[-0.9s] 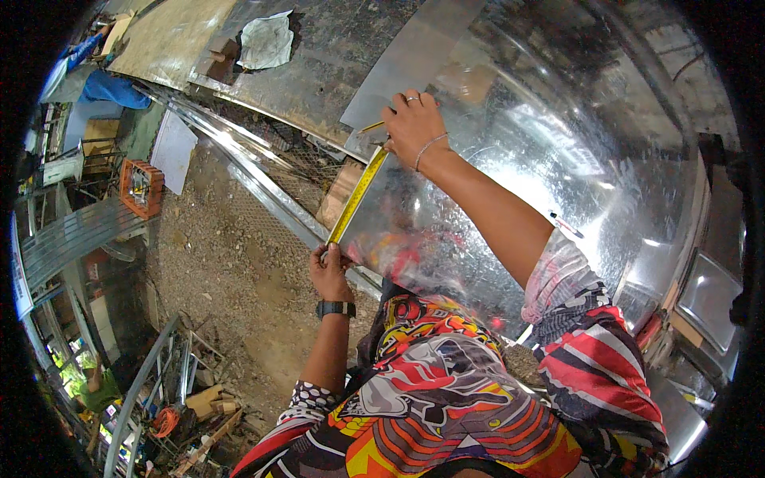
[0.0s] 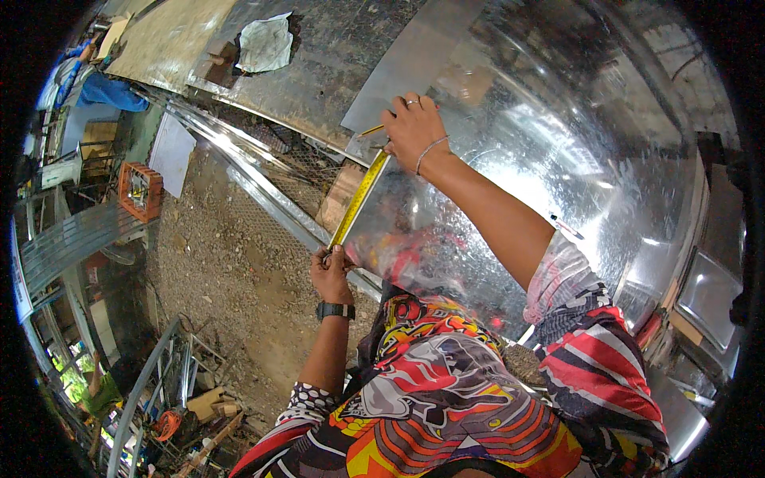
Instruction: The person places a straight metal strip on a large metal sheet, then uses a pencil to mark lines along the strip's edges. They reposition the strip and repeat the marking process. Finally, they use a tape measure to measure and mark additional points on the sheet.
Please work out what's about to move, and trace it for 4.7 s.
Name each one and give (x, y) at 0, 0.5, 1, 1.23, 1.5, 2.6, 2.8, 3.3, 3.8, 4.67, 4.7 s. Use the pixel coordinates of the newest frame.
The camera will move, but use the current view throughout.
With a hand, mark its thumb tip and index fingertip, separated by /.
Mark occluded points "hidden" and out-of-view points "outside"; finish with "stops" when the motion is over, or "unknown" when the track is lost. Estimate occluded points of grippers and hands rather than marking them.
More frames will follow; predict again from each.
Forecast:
yellow and black tape measure: (363, 189) (379, 211) (468, 245) (459, 221) (455, 221) (448, 187) (451, 188) (448, 188) (447, 189) (452, 195) (453, 195)
yellow pencil: (373, 129) (391, 162) (486, 217) (468, 194) (462, 195) (435, 184) (464, 181) (470, 251) (453, 244) (456, 250) (456, 250)
left hand: (337, 246)/(330, 247) (338, 264)/(336, 265) (419, 302)/(414, 301) (409, 277)/(403, 278) (411, 284)/(406, 286) (413, 217)/(410, 212) (414, 215)/(410, 212) (412, 218)/(408, 214) (412, 219)/(407, 214) (417, 225)/(413, 222) (417, 226)/(414, 223)
right hand: (389, 144)/(394, 121) (411, 177)/(418, 155) (492, 230)/(504, 215) (478, 205)/(487, 191) (470, 207)/(478, 190) (440, 196)/(447, 169) (462, 196)/(464, 178) (444, 245)/(445, 231) (429, 220)/(436, 226) (432, 230)/(439, 234) (433, 230)/(440, 235)

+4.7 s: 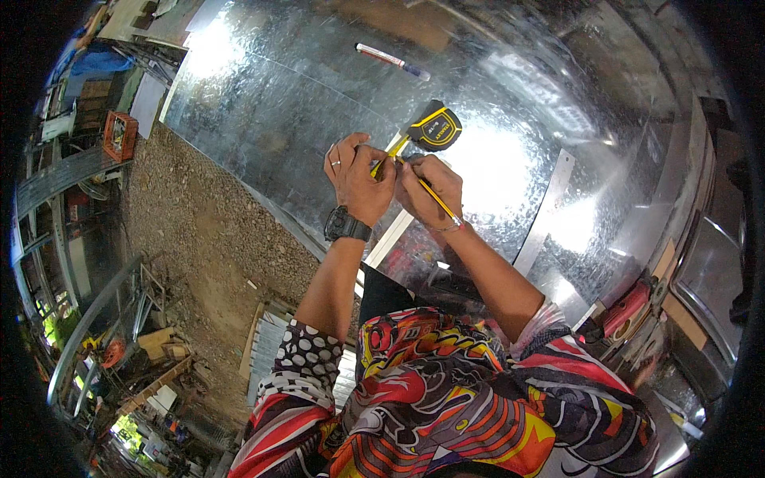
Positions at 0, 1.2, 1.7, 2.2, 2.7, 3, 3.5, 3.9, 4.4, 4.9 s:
yellow and black tape measure: (435, 127) (441, 122) (457, 136) (456, 135) (453, 133) (453, 135) stops
yellow pencil: (435, 197) (460, 138) (478, 157) (472, 152) (482, 215) (456, 200) stops
left hand: (387, 163)/(382, 159) (394, 159)/(385, 149) (412, 172)/(406, 167) (409, 171)/(404, 168) (406, 171)/(401, 170) (405, 170)/(400, 169) (407, 173)/(403, 170) stops
right hand: (406, 170)/(416, 176) (427, 137)/(441, 106) (446, 149)/(460, 120) (445, 145)/(458, 116) (455, 174)/(464, 154) (428, 184)/(435, 184) stops

